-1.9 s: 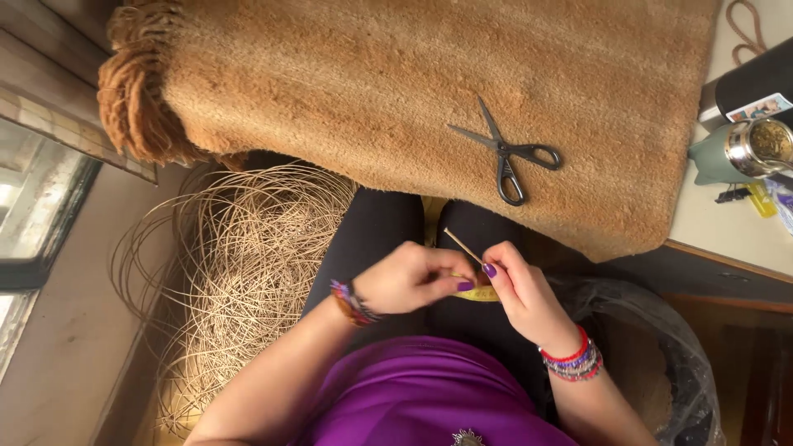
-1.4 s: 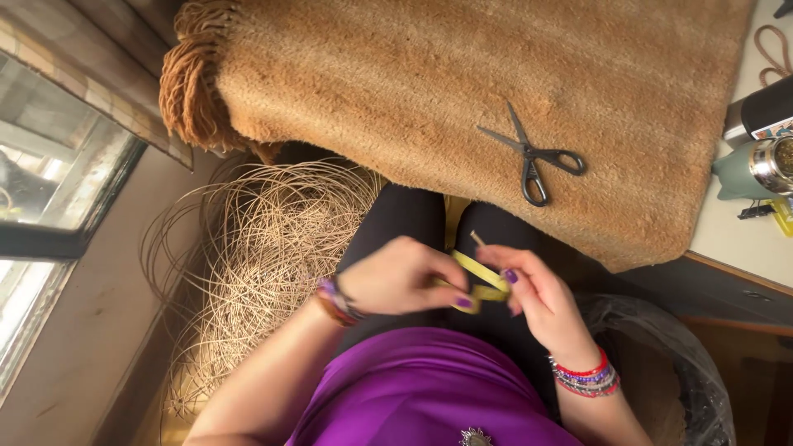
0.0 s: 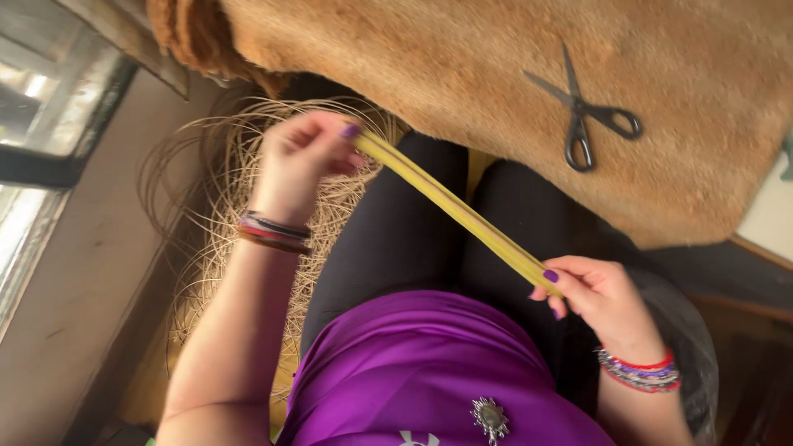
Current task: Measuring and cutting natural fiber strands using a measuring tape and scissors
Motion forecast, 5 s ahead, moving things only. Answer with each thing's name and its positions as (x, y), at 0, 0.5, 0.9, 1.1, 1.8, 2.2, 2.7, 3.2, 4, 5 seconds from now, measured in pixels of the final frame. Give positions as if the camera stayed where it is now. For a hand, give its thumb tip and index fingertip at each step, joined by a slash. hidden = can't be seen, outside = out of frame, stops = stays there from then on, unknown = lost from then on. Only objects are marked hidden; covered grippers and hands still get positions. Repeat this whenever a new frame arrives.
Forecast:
yellow measuring tape: (456, 211) (521, 266) (537, 257) (530, 256) (560, 286) (556, 274) (571, 294) (576, 280) (558, 263) (421, 233)
long natural fiber strand: (463, 207) (499, 266) (516, 256) (508, 252) (531, 282) (521, 269) (541, 298) (538, 279) (519, 259) (504, 268)
left hand: (352, 127)/(356, 130) (496, 246)/(495, 209) (443, 223)/(439, 224) (381, 197)/(382, 198) (504, 273)/(497, 276) (409, 232)/(411, 238) (542, 300)/(533, 294) (481, 261)/(472, 264) (446, 236)/(445, 242) (472, 264)/(472, 266)
right hand: (550, 273)/(533, 275) (532, 288)/(517, 288) (587, 294)/(570, 289) (632, 319)/(617, 314) (575, 301)/(561, 297) (635, 320)/(623, 321) (548, 302)/(538, 301) (602, 304)/(592, 300) (584, 287)/(578, 283) (538, 276)/(531, 273)

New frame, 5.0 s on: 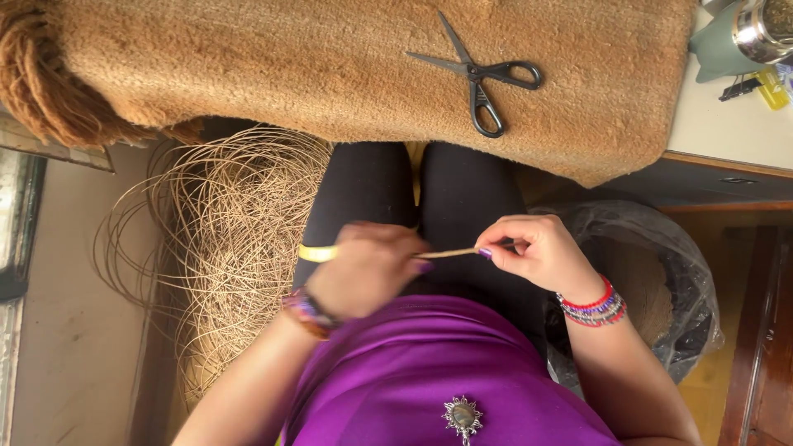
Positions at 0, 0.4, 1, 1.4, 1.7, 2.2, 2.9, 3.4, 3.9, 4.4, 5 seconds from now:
long natural fiber strand: (451, 253) (473, 236) (451, 220) (427, 195) (394, 183) (480, 240) (483, 227) (422, 207) (452, 227) (436, 230) (387, 210)
left hand: (418, 259)/(421, 260) (464, 237)/(473, 252) (461, 225)/(466, 215) (360, 150)/(365, 141) (186, 126)/(186, 111) (493, 257)/(472, 236) (476, 254)/(473, 225) (323, 204)/(331, 188) (386, 238)/(382, 241) (411, 243)/(412, 242) (357, 209)/(352, 195)
right hand: (486, 251)/(478, 250) (480, 236)/(471, 234) (456, 226)/(439, 240) (490, 236)/(476, 238) (570, 238)/(551, 243) (491, 238)/(488, 245) (484, 241)/(479, 247) (522, 233)/(512, 242) (508, 233)/(501, 234) (457, 230)/(448, 237) (423, 208)/(415, 210)

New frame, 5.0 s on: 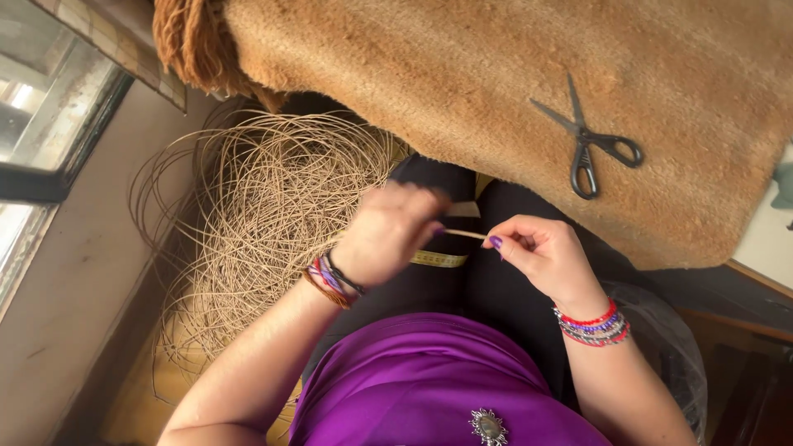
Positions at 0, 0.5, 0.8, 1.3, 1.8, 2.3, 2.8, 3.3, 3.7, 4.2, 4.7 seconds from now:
yellow measuring tape: (436, 259) (431, 262) (480, 297) (544, 315) (562, 324) (541, 324) (514, 334) (516, 307) (531, 276) (524, 277) (545, 283)
long natural fiber strand: (463, 233) (405, 212) (439, 208) (442, 202) (445, 210) (434, 217) (434, 235) (444, 222) (448, 208) (432, 201) (442, 230)
left hand: (441, 224)/(439, 209) (437, 274)/(432, 263) (429, 264)/(424, 283) (490, 288)/(488, 285) (503, 294)/(500, 287) (493, 286)/(490, 275) (452, 324)/(447, 307) (460, 296)/(458, 274) (448, 246)/(458, 238) (496, 261)/(492, 255) (506, 257)/(504, 265)
right hand: (493, 240)/(485, 240) (475, 231)/(467, 230) (518, 243)/(510, 245) (526, 248)/(515, 245) (534, 255)/(524, 254) (523, 264)/(512, 264) (521, 271)/(516, 274) (525, 259)/(518, 261) (536, 253)/(531, 256) (514, 251)/(508, 253) (510, 258)/(507, 251)

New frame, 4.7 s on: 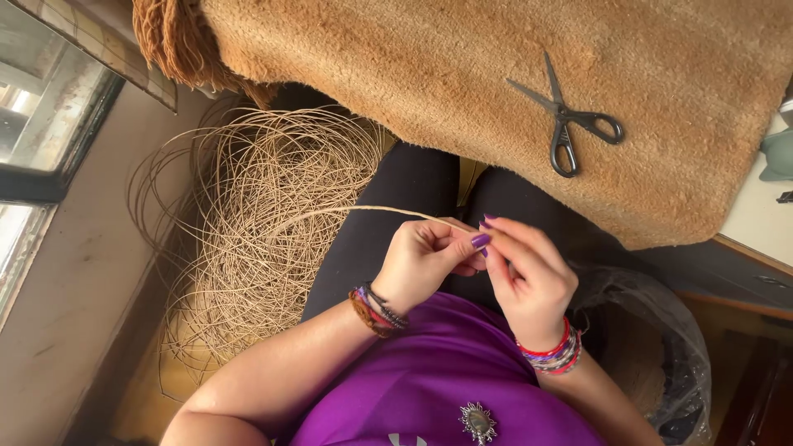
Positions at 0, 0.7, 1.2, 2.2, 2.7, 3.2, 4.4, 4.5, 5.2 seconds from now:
black-handled scissors: (563, 114) (563, 114) (563, 114) (563, 114) (563, 114) (563, 114) (598, 192) (551, 278) (520, 262)
yellow measuring tape: (481, 243) (478, 242) (518, 277) (535, 265) (521, 271) (482, 252) (502, 269) stops
long natural fiber strand: (421, 214) (474, 235) (398, 233) (508, 259) (410, 228) (370, 250) (478, 194) (481, 193) (361, 244)
left hand: (487, 239)/(486, 248) (397, 192)/(403, 198) (512, 263)/(503, 264) (493, 264)/(500, 245) (506, 264)/(499, 265) (462, 262)/(459, 262) (467, 201)/(470, 215) (473, 197)/(472, 217) (501, 251)/(495, 275)
right hand: (488, 239)/(484, 232) (551, 286)/(543, 290) (520, 275)/(510, 271) (550, 280)/(543, 278) (526, 274)/(514, 270) (484, 263)/(475, 258) (598, 220)/(612, 184) (560, 295)/(541, 274) (500, 299)/(499, 288)

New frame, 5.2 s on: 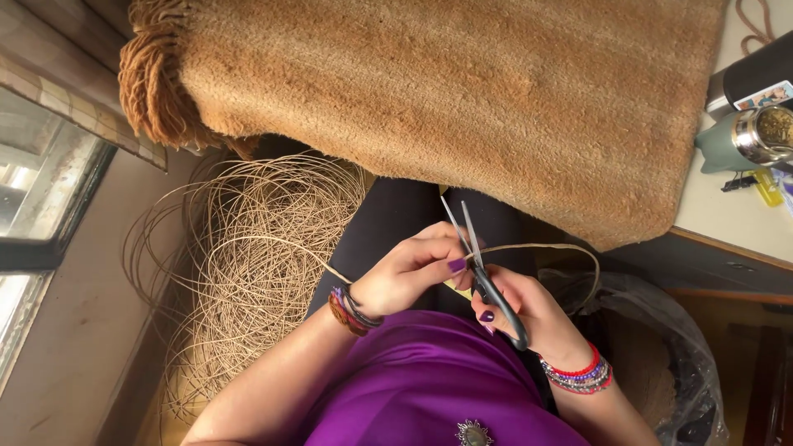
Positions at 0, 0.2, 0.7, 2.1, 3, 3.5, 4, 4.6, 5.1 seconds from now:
black-handled scissors: (480, 271) (480, 273) (526, 136) stops
long natural fiber strand: (332, 271) (326, 267) (458, 234) (479, 226) (388, 263) (497, 252) (522, 256) (527, 281) (382, 277)
long natural fiber strand: hidden hidden (515, 240) (485, 226) (392, 267) (540, 263) (547, 264) (535, 283) (375, 293)
left hand: (461, 263)/(460, 287) (458, 264)/(456, 291) (458, 242)/(456, 265) (492, 237)/(488, 235) (521, 294)/(516, 249) (396, 243)/(388, 240) (418, 256)/(423, 256) (479, 286)/(485, 281) (517, 324)/(518, 255)
right hand: (471, 310)/(471, 300) (476, 307)/(476, 306) (547, 166)/(545, 149) (492, 251)/(480, 281) (524, 283)/(518, 287) (616, 289)/(606, 290) (624, 285)/(608, 284) (566, 289)/(553, 291) (526, 302)/(525, 306)

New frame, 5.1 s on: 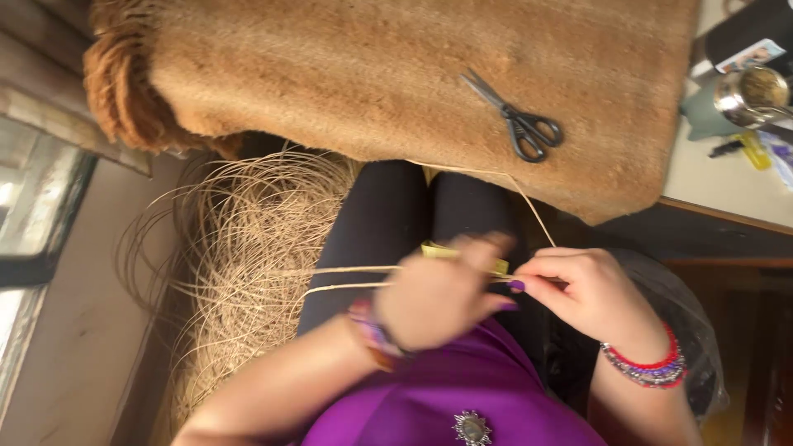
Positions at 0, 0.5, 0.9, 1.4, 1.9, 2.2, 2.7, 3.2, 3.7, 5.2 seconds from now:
black-handled scissors: (509, 113) (509, 113) (509, 113) (509, 113) (509, 113) (509, 113) (509, 113) (509, 113) (509, 113) (493, 247)
long natural fiber strand: (372, 269) (487, 229) (510, 265) (470, 258) (470, 232) (359, 275) (469, 244) (454, 220) (462, 246) (398, 210)
long natural fiber strand: (365, 285) (499, 234) (516, 266) (483, 262) (501, 242) (369, 274) (479, 246) (479, 228) (474, 247) (446, 190)
left hand: (509, 307)/(506, 237) (381, 235)/(371, 234) (451, 271)/(457, 272) (447, 274)/(439, 214) (374, 234)/(363, 237) (481, 269)/(475, 268) (466, 274)/(457, 206) (359, 221)/(363, 223) (411, 247)/(410, 254) (393, 216)/(399, 233)
right hand: (517, 284)/(517, 287) (615, 263)/(604, 262) (557, 268)/(544, 273) (526, 267)/(517, 272) (587, 258)/(573, 260) (511, 264)/(502, 265) (501, 251)/(496, 253) (549, 245)/(543, 243) (513, 254)/(506, 250) (506, 293)/(488, 250)

